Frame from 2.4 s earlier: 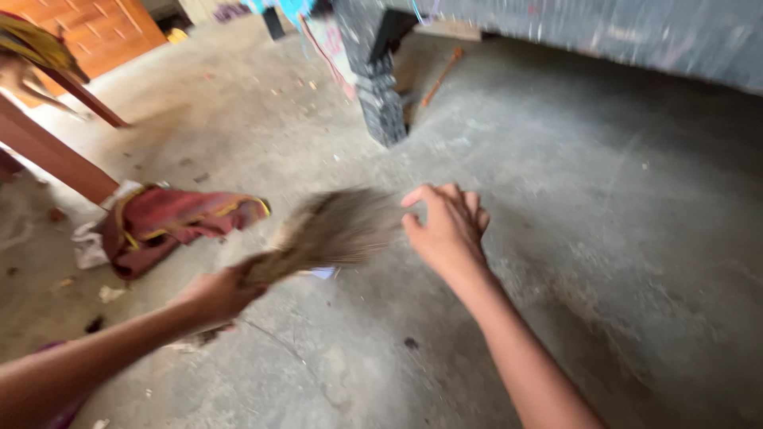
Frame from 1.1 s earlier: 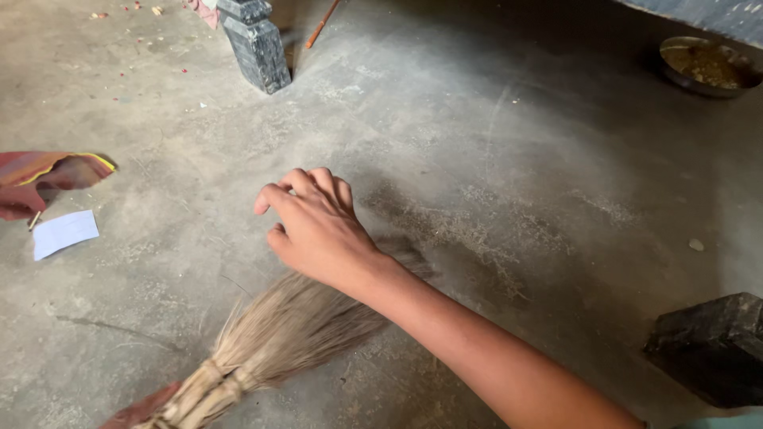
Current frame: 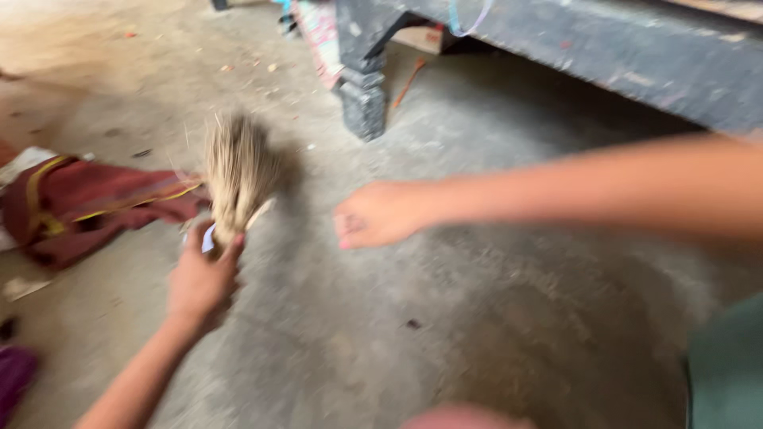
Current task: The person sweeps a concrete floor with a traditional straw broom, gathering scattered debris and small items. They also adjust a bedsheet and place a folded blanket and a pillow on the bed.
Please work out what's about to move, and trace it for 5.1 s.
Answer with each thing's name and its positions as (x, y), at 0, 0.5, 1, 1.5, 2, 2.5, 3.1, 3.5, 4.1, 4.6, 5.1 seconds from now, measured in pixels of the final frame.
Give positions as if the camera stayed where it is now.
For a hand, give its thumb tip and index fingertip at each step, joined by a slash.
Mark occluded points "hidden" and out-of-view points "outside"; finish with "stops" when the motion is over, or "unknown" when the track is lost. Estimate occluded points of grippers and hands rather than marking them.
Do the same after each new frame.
straw hand broom: (235, 197) (107, 160) outside outside hidden hidden outside outside outside outside outside
purple and blue plastic packet: (12, 379) (12, 379) (12, 379) (12, 379) (12, 379) (12, 379) (12, 379) (12, 379) outside outside outside
left hand: (240, 242)/(215, 229) (225, 199)/(158, 197) (101, 336)/(8, 371) outside unknown
right hand: (343, 246)/(346, 237) (187, 201)/(210, 219) outside/(16, 320) outside unknown

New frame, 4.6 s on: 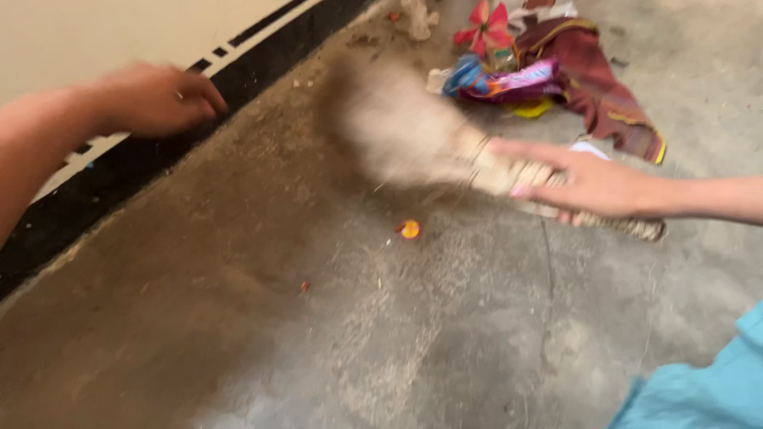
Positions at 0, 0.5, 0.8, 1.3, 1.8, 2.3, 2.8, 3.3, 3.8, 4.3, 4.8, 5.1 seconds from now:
straw hand broom: (459, 153) (439, 269) (568, 132) (472, 290) (631, 93) (363, 285) (501, 53) (474, 131) (534, 43) outside (394, 82) (377, 3)
purple and blue plastic packet: (501, 79) (501, 79) (501, 79) (501, 79) (501, 79) (501, 79) (501, 79) (501, 79) (523, 9) (545, 8) stops
left hand: (200, 110)/(214, 103) (290, 213)/(296, 206) (343, 254)/(371, 224) (241, 204)/(257, 206) (269, 190)/(278, 189) (216, 157)/(221, 155) (292, 134)/(293, 132) (403, 70)/(396, 65) (303, 112)/(299, 108) outside/(359, 17) (407, 94)/(398, 108) (367, 23)/(341, 22)
right hand: (510, 194)/(495, 147) (520, 284)/(482, 247) (616, 164)/(600, 118) (578, 321)/(530, 275) (659, 149)/(656, 100) (435, 304)/(398, 262) (531, 106)/(533, 59) (527, 167)/(496, 118) (567, 40)/(565, 31) outside/(387, 22) (503, 73)/(510, 53) (532, 67)/(540, 46)

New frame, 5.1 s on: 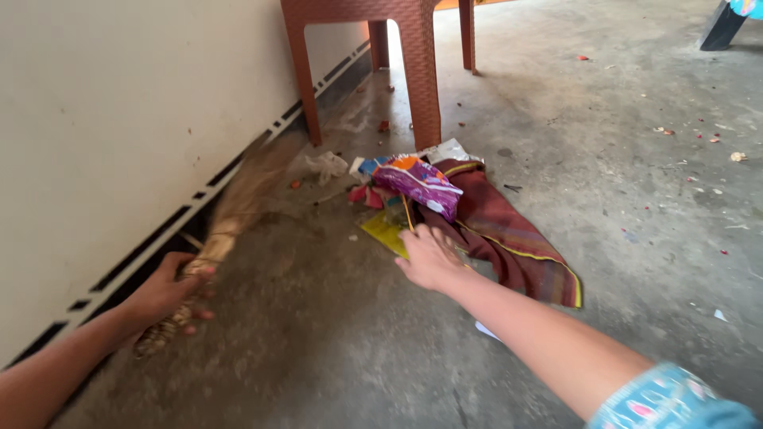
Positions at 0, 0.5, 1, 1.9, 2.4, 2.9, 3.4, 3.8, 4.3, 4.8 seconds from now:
straw hand broom: (223, 238) (244, 198) (343, 205) (369, 259) (442, 231) (455, 363) (521, 156) (605, 221) (581, 207) (751, 310)
maroon cloth with yellow trim: (501, 232) (501, 232) (501, 232) (501, 232) (501, 232) (501, 232) (544, 156) (544, 96) stops
purple and blue plastic packet: (414, 182) (414, 182) (416, 179) (641, 223) (641, 223) (641, 223) (620, 124) outside outside outside
flat yellow wrapper: (389, 230) (389, 230) (389, 230) (389, 230) (389, 230) (389, 230) (488, 120) (472, 95) stops
crumpled red scrap: (366, 195) (366, 195) (380, 195) (529, 207) (529, 207) (529, 207) (535, 111) (490, 71) stops
crumpled clear plastic: (327, 166) (327, 166) (393, 149) (601, 77) stops
left hand: (208, 268)/(188, 265) (225, 223)/(227, 232) (335, 227)/(332, 233) (374, 292)/(362, 274) (389, 264)/(381, 258) (363, 315)/(371, 300) (496, 194)/(478, 182) (549, 244)/(531, 247) (565, 234)/(550, 211) (702, 305)/(696, 290)
right hand: (399, 261)/(404, 234) (446, 225)/(452, 202) (485, 235)/(485, 206) (610, 308)/(627, 257) (614, 269)/(623, 241) (623, 261)/(622, 251) (702, 265)/(710, 249) outside outside outside

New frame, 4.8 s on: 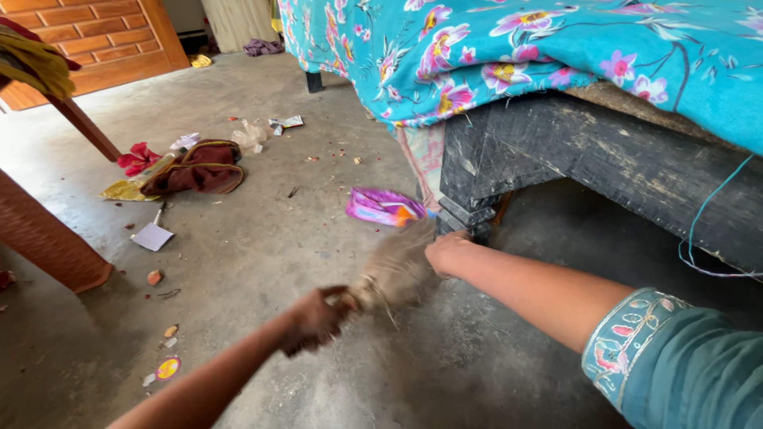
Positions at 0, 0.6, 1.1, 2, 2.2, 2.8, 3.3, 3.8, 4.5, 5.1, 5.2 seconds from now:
straw hand broom: (381, 284) (333, 243) (289, 322) outside (81, 300) outside (62, 263) (90, 391) (247, 382) (362, 368) (357, 341)
purple and blue plastic packet: (387, 207) (286, 131) stops
round yellow and pink sticker: (168, 368) (168, 368) (168, 368) (168, 368) (143, 335) (153, 294) stops
left hand: (355, 302)/(354, 288) (326, 262)/(322, 255) (236, 354)/(235, 339) outside (36, 364)/(39, 323) outside (25, 331)/(11, 296) outside outside/(159, 404) (301, 402)/(303, 358) (308, 370)/(299, 344)
right hand: (453, 272)/(444, 259) (395, 271)/(378, 227) (375, 276)/(369, 244) (299, 308)/(286, 291) (300, 309)/(287, 290) (255, 360)/(238, 343) (274, 335)/(263, 315) (279, 352)/(256, 312) (377, 385)/(329, 359) (352, 326)/(348, 265) (352, 332)/(349, 273)

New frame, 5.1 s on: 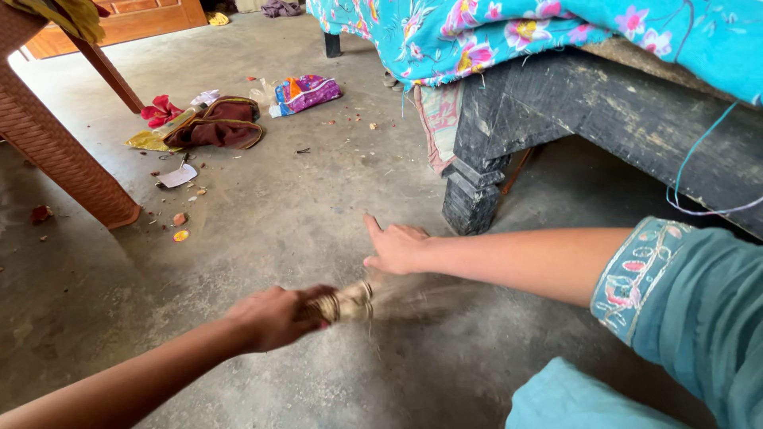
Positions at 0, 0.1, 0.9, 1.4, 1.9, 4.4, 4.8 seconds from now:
straw hand broom: (376, 300) (372, 280) (389, 204) (241, 187) (382, 221) hidden hidden
left hand: (322, 322)/(324, 289) (327, 299)/(319, 279) (364, 223)/(362, 202) (254, 212)/(233, 195) (357, 242)/(355, 218) unknown
right hand: (369, 264)/(368, 212) (368, 269)/(368, 219) (403, 240)/(407, 235) (396, 231)/(401, 225) (407, 247)/(405, 227) unknown

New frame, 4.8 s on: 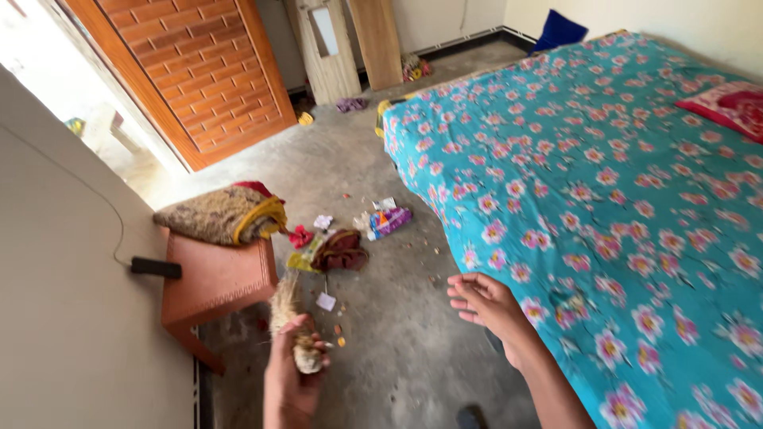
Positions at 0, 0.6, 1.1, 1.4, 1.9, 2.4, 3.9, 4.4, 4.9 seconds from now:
straw hand broom: (292, 324) (362, 226) (357, 179) (357, 179) hidden hidden hidden hidden hidden
turquoise floral bedsheet: (590, 191) (590, 191) (590, 191) (590, 191) (514, 213) (512, 219) (509, 217) (509, 211) (510, 210)
left hand: (292, 325)/(303, 318) (363, 205)/(373, 208) (375, 162)/(375, 163) (422, 172)/(426, 177) (451, 179)/(452, 192) (451, 170)/(458, 182) (444, 160)/(447, 160) (445, 152)/(446, 152) (438, 159)/(440, 158)
right hand: (462, 282)/(452, 283) (461, 150)/(456, 157) (468, 148)/(466, 152) (476, 196)/(474, 201) (502, 242)/(488, 254) (502, 244)/(492, 259) (494, 224)/(486, 225) (495, 217)/(498, 218) (500, 222)/(502, 223)

